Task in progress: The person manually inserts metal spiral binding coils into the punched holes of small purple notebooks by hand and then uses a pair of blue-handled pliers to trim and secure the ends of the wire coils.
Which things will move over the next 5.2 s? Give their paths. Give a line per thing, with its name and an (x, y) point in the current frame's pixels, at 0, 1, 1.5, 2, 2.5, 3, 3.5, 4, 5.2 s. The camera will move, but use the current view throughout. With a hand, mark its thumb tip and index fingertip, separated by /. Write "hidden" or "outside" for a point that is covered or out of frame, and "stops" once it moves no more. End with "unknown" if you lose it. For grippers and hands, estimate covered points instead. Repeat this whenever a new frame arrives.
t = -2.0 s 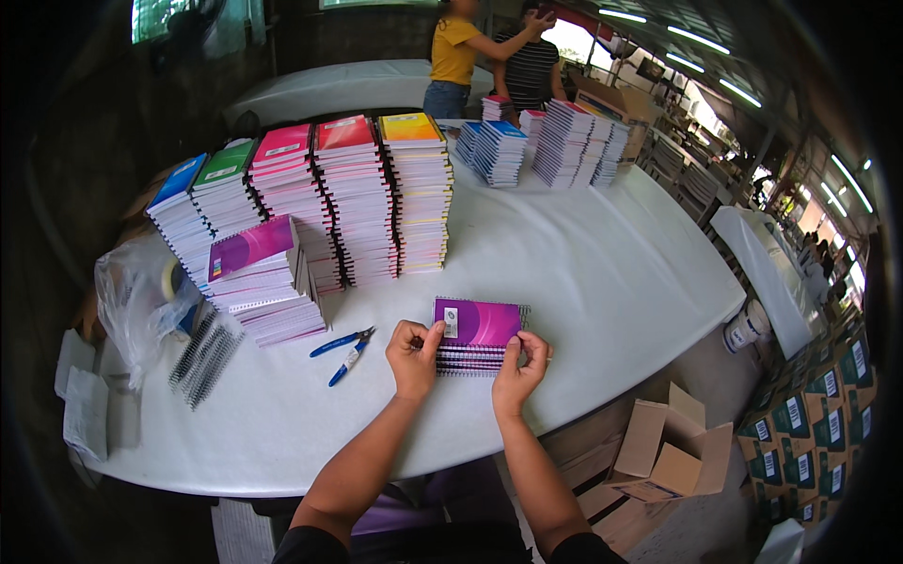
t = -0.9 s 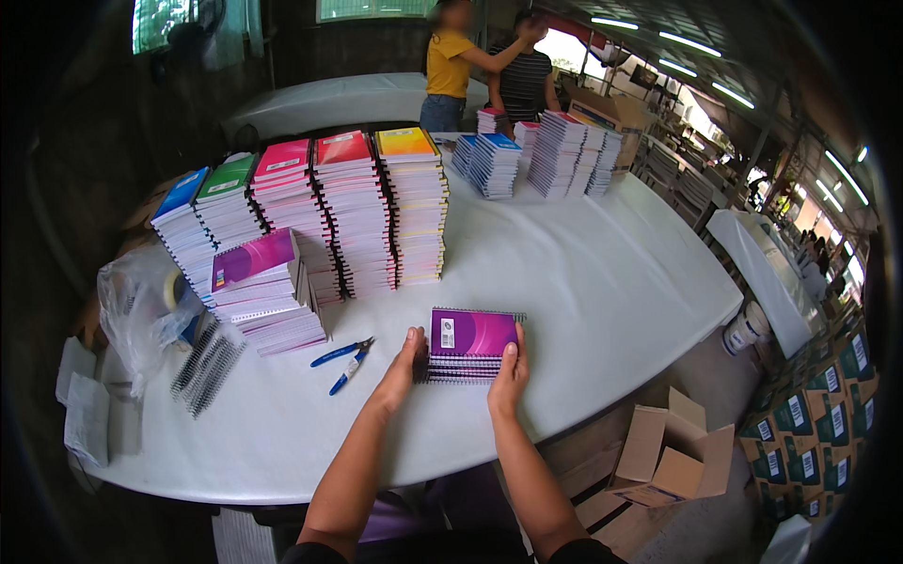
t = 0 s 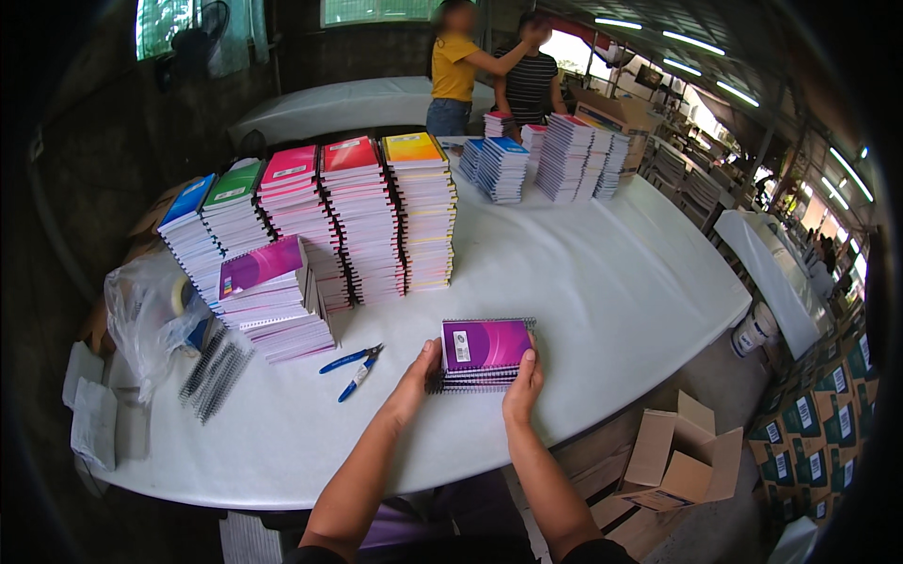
small purple notebook: (261, 265) (261, 265) (262, 265) (412, 444) (402, 441) (402, 434) (404, 431) (403, 428) (395, 442)
metal spiral coil: hidden hidden hidden hidden hidden (211, 369) (345, 433) (344, 423) (302, 438)
left hand: (429, 339)/(444, 341) (390, 331)/(377, 307) (253, 285)/(255, 272) (362, 451)/(353, 424) (371, 459)/(372, 438) (235, 377)/(224, 370) (336, 433)/(338, 444) (332, 425)/(327, 430) (350, 443)/(342, 429)
right hand: (531, 350)/(526, 333) (541, 355)/(552, 336) (504, 395)/(533, 366) (430, 430)/(412, 410) (409, 449)/(399, 433) (413, 438)/(404, 422) (415, 438)/(406, 420) (416, 436)/(405, 417) (408, 448)/(393, 432)

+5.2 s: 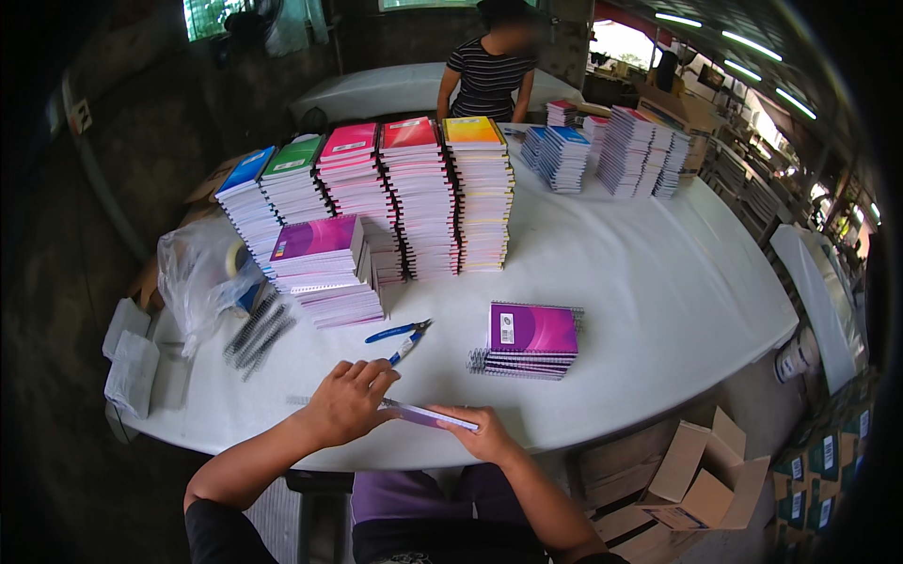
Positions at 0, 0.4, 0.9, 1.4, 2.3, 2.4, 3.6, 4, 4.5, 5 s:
small purple notebook: (429, 417) (426, 430) (397, 455) (399, 447) (412, 425) (412, 428) (423, 442) (546, 330) (536, 318) (531, 318)
metal spiral coil: (339, 402) (358, 386) (361, 432) (381, 435) (375, 415) (376, 415) (396, 423) (561, 300) (548, 299) (540, 299)
left hand: (385, 412)/(379, 398) (413, 492)/(393, 434) (397, 478)/(354, 416) (415, 483)/(389, 420) (423, 435)/(429, 419) (424, 436)/(427, 420) (440, 436)/(439, 408) (504, 329)/(495, 292) (523, 337)/(519, 311) (492, 325)/(478, 311)
right hand: (440, 425)/(429, 406) (433, 444)/(421, 420) (416, 462)/(391, 436) (413, 454)/(392, 430) (404, 428)/(400, 419) (402, 428)/(398, 420) (417, 436)/(420, 413) (575, 341)/(578, 322) (567, 335)/(573, 319) (558, 332)/(570, 318)

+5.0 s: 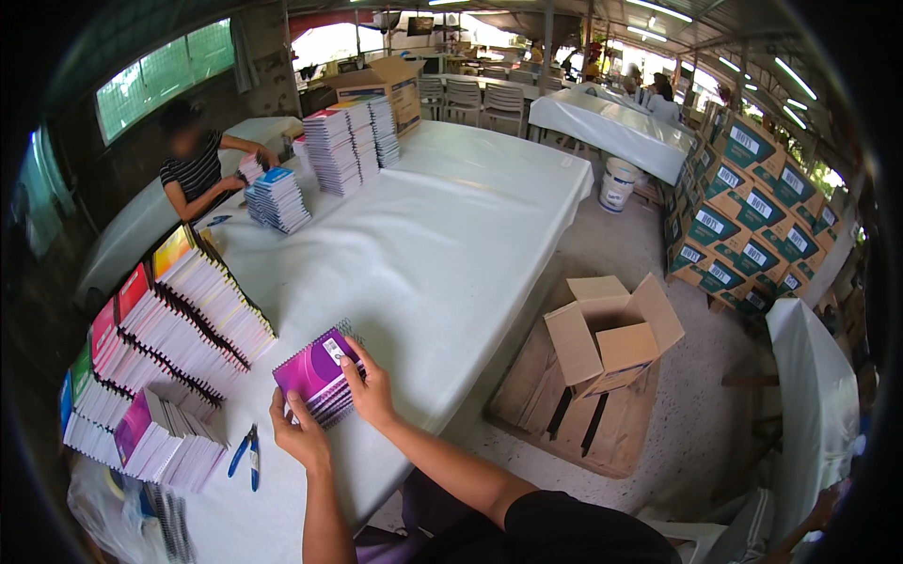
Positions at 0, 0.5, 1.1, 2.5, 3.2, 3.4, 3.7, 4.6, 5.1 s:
small purple notebook: (133, 426) (133, 426) (133, 426) (311, 493) (312, 496) (312, 491) (309, 485) (309, 483) (313, 492)
metal spiral coil: hidden hidden hidden hidden (194, 521) (163, 525) (246, 525) (246, 504) (253, 514)
left hand: (290, 395)/(277, 390) (281, 402)/(291, 388) (273, 405)/(281, 397) (303, 512)/(289, 497) (200, 530)/(197, 532) (170, 531)/(163, 530) (240, 524)/(241, 519) (255, 501)/(250, 496) (266, 512)/(270, 504)
right hand: (343, 359)/(347, 338) (347, 354)/(347, 339) (360, 370)/(365, 346) (318, 492)/(308, 483) (318, 498)/(300, 487) (322, 491)/(305, 482) (321, 485)/(304, 474) (323, 485)/(305, 476) (323, 494)/(303, 486)

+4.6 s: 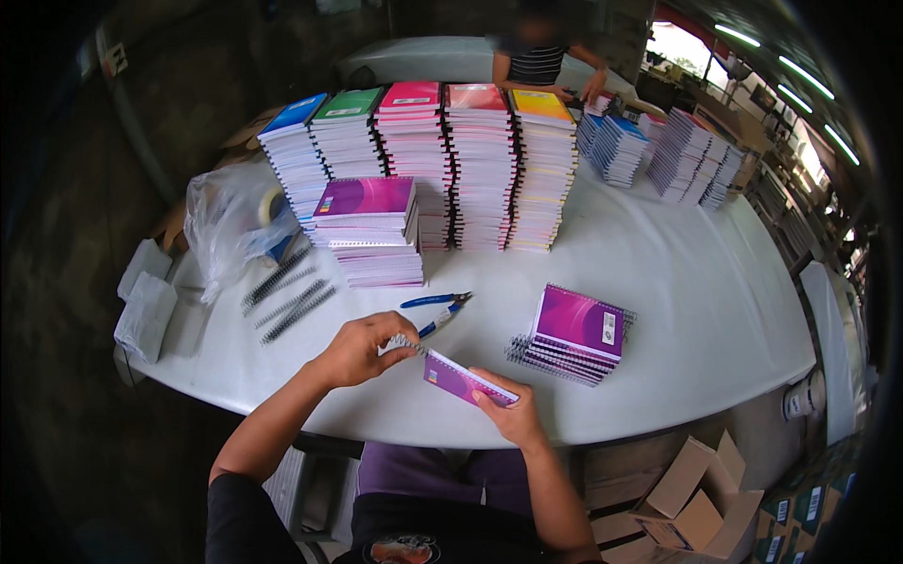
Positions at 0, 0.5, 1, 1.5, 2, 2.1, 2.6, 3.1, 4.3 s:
small purple notebook: (468, 381) (463, 390) (448, 388) (435, 389) (436, 405) (415, 412) (426, 418) (413, 427) (453, 405)
metal spiral coil: (402, 344) (395, 356) (397, 362) (396, 372) (379, 375) (358, 373) (380, 391) (374, 393) (404, 382)
left hand: (415, 351)/(415, 342) (411, 367)/(419, 362) (402, 375)/(409, 359) (401, 385)/(402, 370) (412, 428)/(403, 382) (404, 432)/(374, 381) (404, 446)/(379, 387) (427, 460)/(401, 386) (452, 408)/(463, 393)
right hand: (477, 393)/(473, 372) (470, 399)/(463, 379) (460, 398)/(452, 375) (454, 404)/(442, 380) (448, 421)/(435, 392) (437, 428)/(423, 401) (433, 433)/(417, 405) (423, 434)/(411, 399) (434, 409)/(428, 397)

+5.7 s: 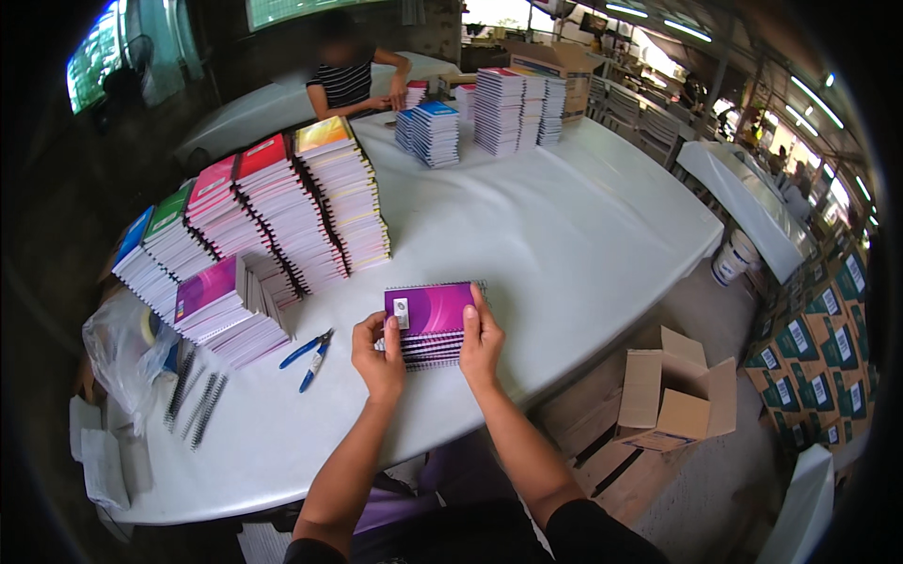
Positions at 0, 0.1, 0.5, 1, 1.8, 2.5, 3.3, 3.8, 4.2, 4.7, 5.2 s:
small purple notebook: (206, 288) (206, 288) (206, 288) (208, 290) (361, 407) (360, 408) (362, 403) (360, 409) stops
metal spiral coil: (209, 412) (209, 412) (209, 412) (209, 412) (209, 412) (213, 403) (312, 412) (288, 408) (301, 412) (300, 422) (282, 415)
left hand: (391, 324)/(382, 321) (389, 322)/(384, 328) (393, 322)/(386, 332) (213, 324)/(206, 295) outside (208, 395)/(200, 394) (306, 413)/(309, 424) (301, 411)/(296, 406) (308, 410)/(319, 411) (314, 417)/(322, 413) (310, 419)/(314, 398)
right hand: (467, 308)/(474, 287) (469, 308)/(470, 294) (470, 307)/(475, 303) (465, 371)/(462, 349) (379, 412)/(365, 394) (375, 408)/(364, 392) (378, 407)/(366, 390) (376, 412)/(363, 400) stops

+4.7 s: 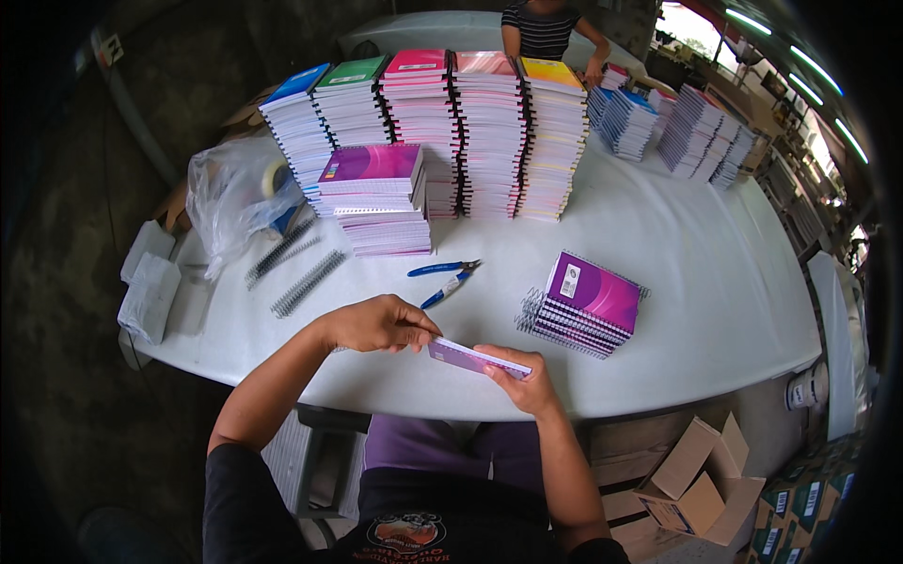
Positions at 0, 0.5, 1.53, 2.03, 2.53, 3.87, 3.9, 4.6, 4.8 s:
small purple notebook: (477, 360) (476, 355) (452, 352) (454, 375) (454, 393) (475, 381) (473, 381) (450, 378) (442, 370)
metal spiral coil: (412, 338) (397, 323) (435, 336) (386, 343) (394, 357) (413, 358) (411, 360) (424, 364) (435, 368)
left hand: (432, 340)/(438, 340) (425, 340)/(439, 321) (422, 343)/(429, 325) (435, 375)/(424, 319) (433, 466)/(443, 408) (472, 387)/(480, 374) (471, 389)/(479, 377) (466, 397)/(473, 383) (459, 387)/(473, 351)
right hand: (487, 367)/(478, 348) (486, 365)/(479, 344) (466, 364)/(457, 342) (465, 384)/(453, 361) (458, 395)/(441, 373) (454, 376)/(448, 369) (453, 378)/(447, 371) (441, 384)/(436, 375) (438, 382)/(434, 368)

